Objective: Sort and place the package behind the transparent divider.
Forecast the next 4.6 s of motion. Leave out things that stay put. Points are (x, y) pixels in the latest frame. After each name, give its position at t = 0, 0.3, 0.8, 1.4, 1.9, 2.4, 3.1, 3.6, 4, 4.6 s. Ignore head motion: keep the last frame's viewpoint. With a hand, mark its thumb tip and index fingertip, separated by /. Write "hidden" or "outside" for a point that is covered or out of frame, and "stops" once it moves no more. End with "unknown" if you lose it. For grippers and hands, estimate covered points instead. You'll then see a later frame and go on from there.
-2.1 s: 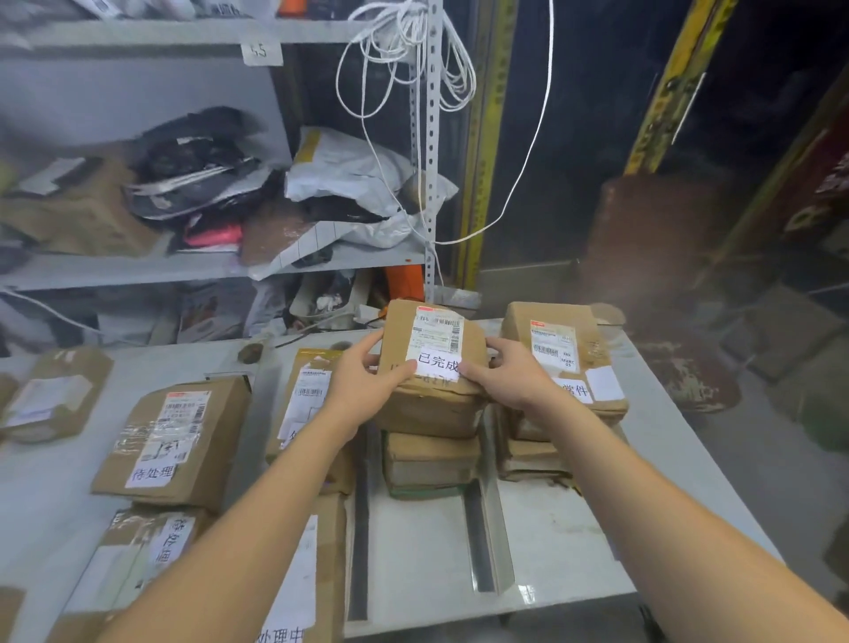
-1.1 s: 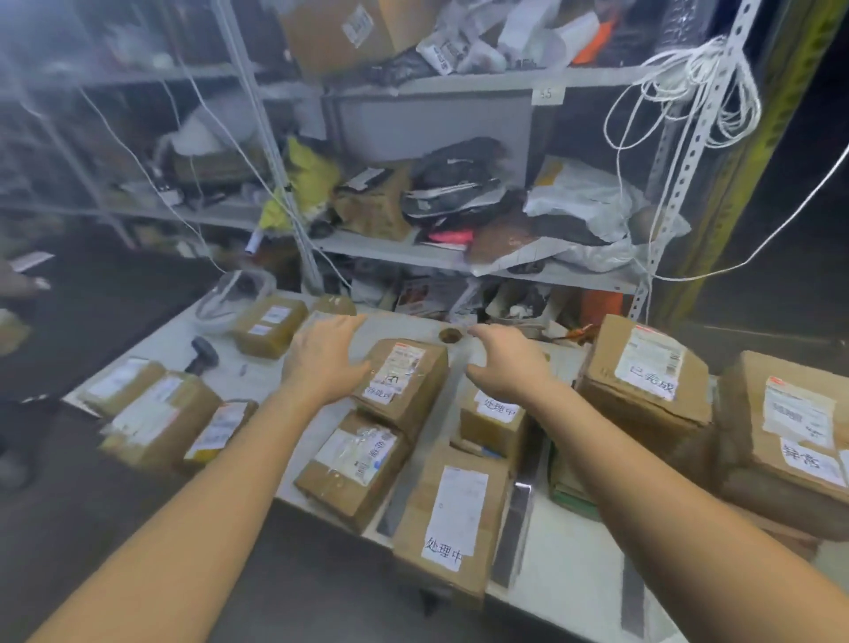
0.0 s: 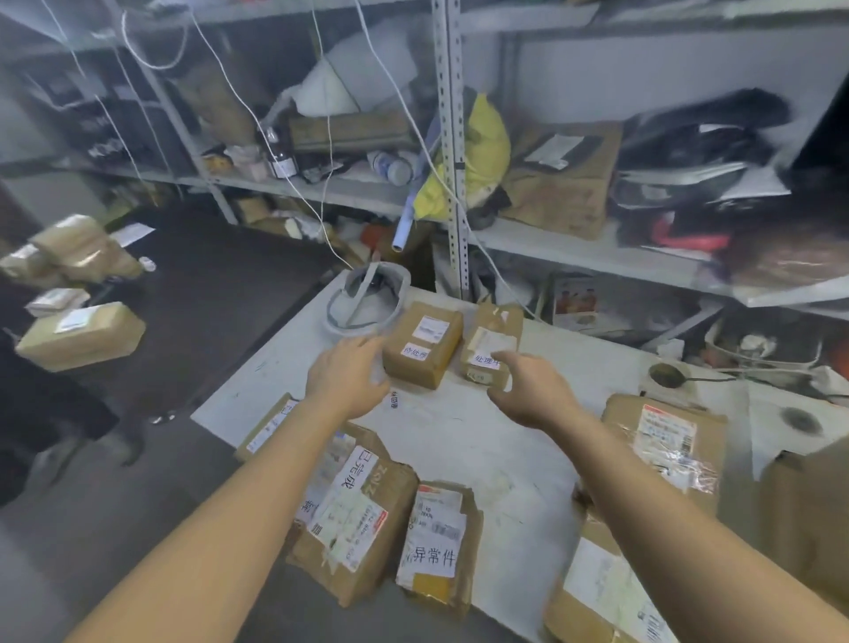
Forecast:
medium cardboard box labeled 待处理: (423, 343) (423, 343) (419, 337) (429, 337) (445, 309) (561, 358) (755, 442) (678, 444) stops
left hand: (388, 373)/(389, 330) (375, 362)/(373, 329) (378, 355)/(389, 343) (397, 347)/(402, 325) (407, 315)/(410, 289) (510, 381)/(510, 332) (717, 476)/(701, 412) (649, 451)/(640, 414) (651, 458)/(630, 414) (510, 406)/(510, 346)
right hand: (493, 387)/(495, 351) (456, 362)/(462, 344) (412, 352)/(427, 351) (412, 350)/(433, 341) (422, 328)/(447, 313) (541, 416)/(566, 388) (805, 548)/outside (704, 490)/(744, 471) (713, 499)/(744, 479) (640, 434)/(649, 383)

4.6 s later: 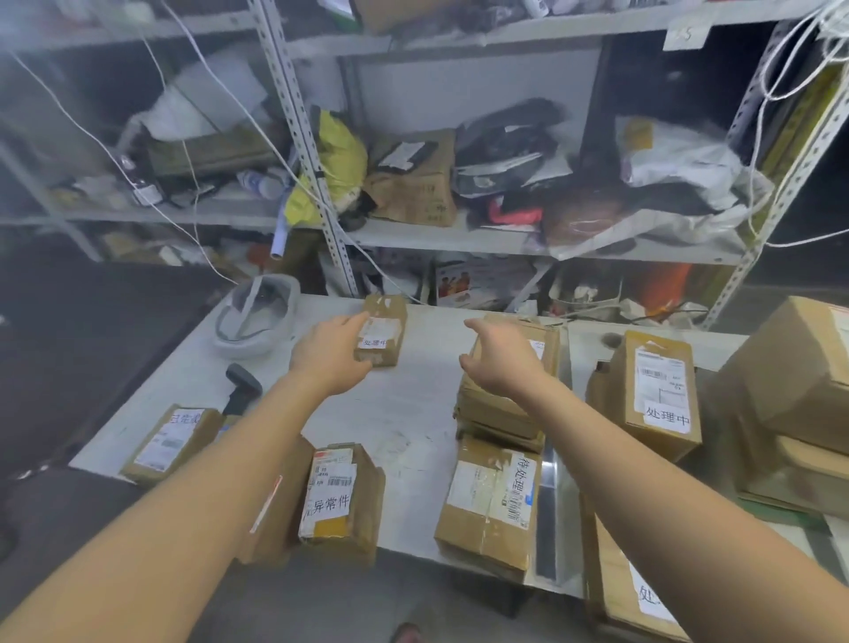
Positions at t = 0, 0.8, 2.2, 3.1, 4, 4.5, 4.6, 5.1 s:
narrow cardboard box labeled 处理中: (381, 330) (381, 330) (393, 287) (675, 348) (689, 499) (674, 538) (671, 532) (666, 536)
left hand: (370, 356)/(365, 310) (327, 337)/(327, 318) (360, 305)/(358, 284) (644, 380)/(635, 338) (709, 567)/(675, 520) (692, 611)/(658, 549) (688, 608)/(657, 546) (609, 579)/(578, 500)
right hand: (464, 353)/(469, 317) (377, 339)/(388, 320) (382, 310)/(395, 295) (693, 396)/(704, 384) (745, 568)/(741, 540) (727, 612)/(731, 581) (726, 607)/(728, 574) (707, 575)/(705, 513)

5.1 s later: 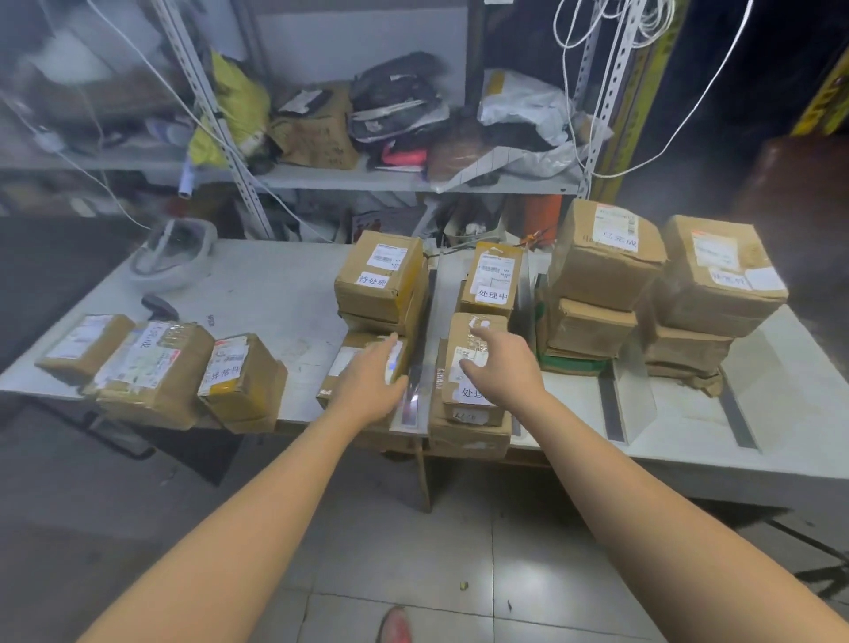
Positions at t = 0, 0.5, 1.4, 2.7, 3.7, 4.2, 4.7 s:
taped printed box labeled 已完成: (159, 370) (159, 370) (159, 370) (158, 342) (353, 332) (576, 387) (604, 374)
yellow-taped box labeled 异常件: (239, 377) (239, 377) (239, 377) (245, 355) (459, 374) (703, 435) (739, 407)
left hand: (407, 373)/(393, 329) (231, 377)/(219, 330) (112, 389)/(84, 351) (133, 371)/(104, 344) (337, 404)/(293, 331) (598, 473)/(528, 378) (647, 421)/(580, 369)
right hand: (462, 357)/(473, 326) (312, 360)/(312, 324) (187, 378)/(206, 344) (188, 376)/(235, 360) (390, 411)/(466, 396) (665, 479)/(755, 466) (724, 426)/(783, 417)

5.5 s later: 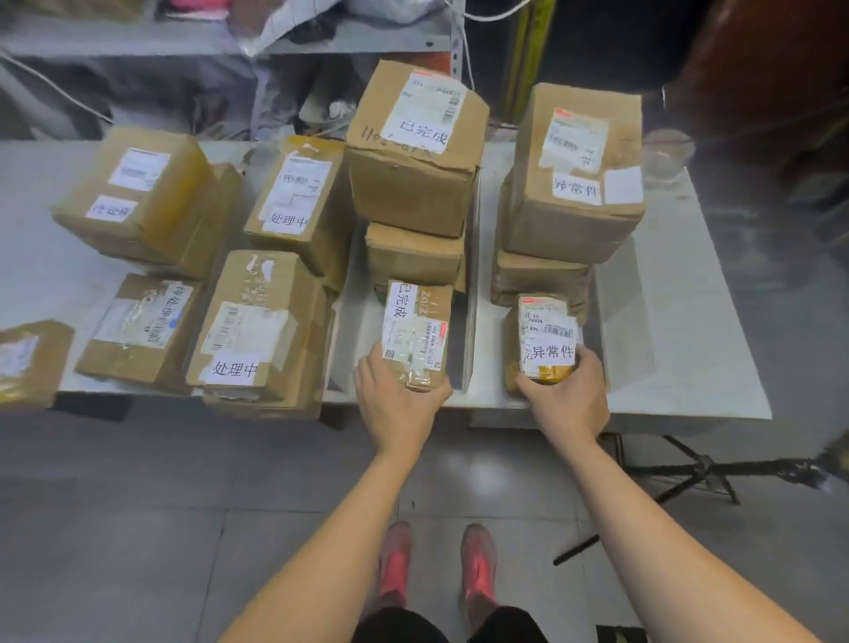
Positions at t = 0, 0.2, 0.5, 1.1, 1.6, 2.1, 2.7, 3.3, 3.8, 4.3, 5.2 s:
taped printed box labeled 已完成: (417, 333) (415, 332) (406, 355) stops
small cardboard box labeled 已完成: outside outside outside outside outside outside outside outside outside outside (363, 288)
long cardboard box labeled 异常件: outside outside outside outside outside outside outside outside outside (74, 301) (548, 331)
left hand: (449, 381)/(386, 343) (454, 379)/(382, 340) (399, 338)/(352, 292) outside outside outside outside outside outside outside (343, 351)/(301, 262)
right hand: (515, 374)/(565, 350) (509, 374)/(569, 339) (482, 330)/(508, 281) (137, 354)/(140, 285) outside outside outside outside outside outside (423, 383)/(551, 367)

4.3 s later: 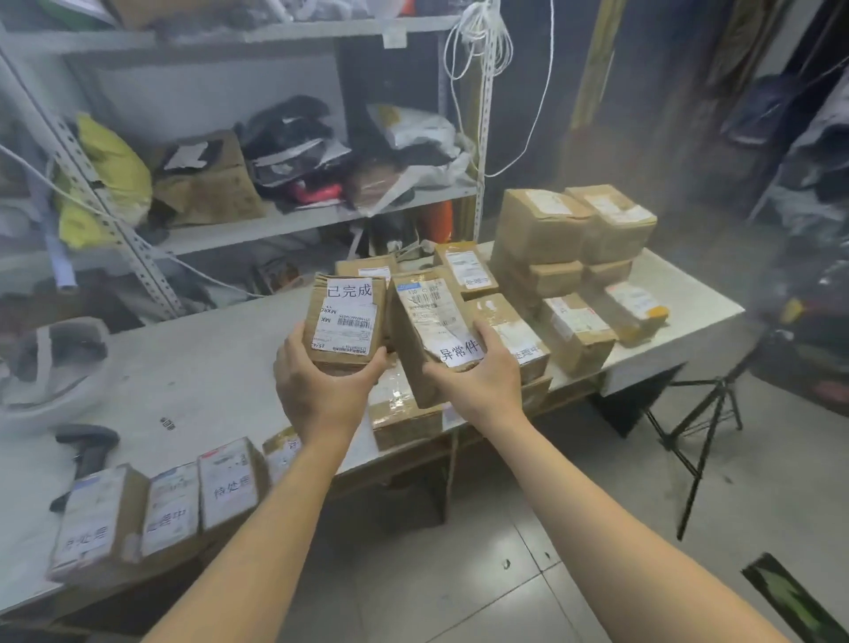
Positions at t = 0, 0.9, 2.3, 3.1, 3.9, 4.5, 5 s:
small cardboard box labeled 已完成: (345, 318) (593, 267) (580, 303) stops
long cardboard box labeled 异常件: (435, 331) (664, 265) (646, 279) stops
small 待处理 box with red-marked label: (232, 484) (232, 484) (232, 484) (232, 484) (232, 484) (234, 474) (227, 432)
small yellow-taped box labeled 处理中: (283, 453) (283, 453) (283, 453) (283, 453) (283, 453) (287, 455) (277, 416)
left hand: (384, 347)/(312, 322) (636, 270)/(574, 256) (618, 279)/(569, 257) (341, 400)/(281, 359) (240, 468)/(176, 464) (261, 487)/(196, 493) (248, 448)/(192, 444)
right hand: (427, 364)/(474, 318) (675, 267)/(708, 248) (657, 257)/(656, 234) (446, 338)/(430, 302) (282, 435)/(285, 401) (262, 496)/(296, 463) (250, 454)/(286, 418)

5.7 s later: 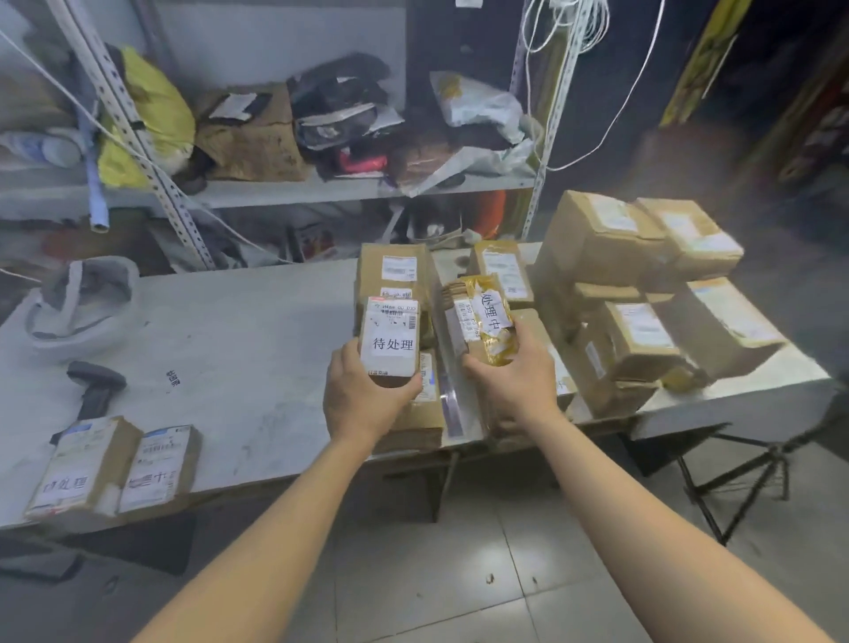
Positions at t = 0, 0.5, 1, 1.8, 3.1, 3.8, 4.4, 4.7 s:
small 待处理 box with red-marked label: (391, 339) (419, 357) (414, 362) (398, 370) stops
small yellow-taped box labeled 处理中: (480, 320) (533, 333) (526, 337) stops
small 待处理 box with blue-marked label: (82, 469) (82, 469) (82, 469) (82, 469) (93, 461) (88, 456) (89, 420) (121, 363)
small 处理中 box with blue-marked label: (159, 468) (159, 468) (159, 468) (159, 468) (159, 461) (172, 458) (187, 434) (223, 382)
left hand: (421, 372)/(366, 340) (452, 382)/(401, 357) (446, 385)/(396, 360) (271, 410)/(228, 370) (85, 492)/(33, 472) (56, 490)/(27, 475) (46, 453)/(20, 430) (89, 396)/(50, 371)
right hand: (464, 355)/(497, 324) (528, 356)/(555, 333) (519, 346)/(557, 323) (385, 371)/(385, 329) (98, 497)/(155, 435) (93, 489)/(169, 449) (112, 464)/(184, 424) (155, 413)/(213, 382)

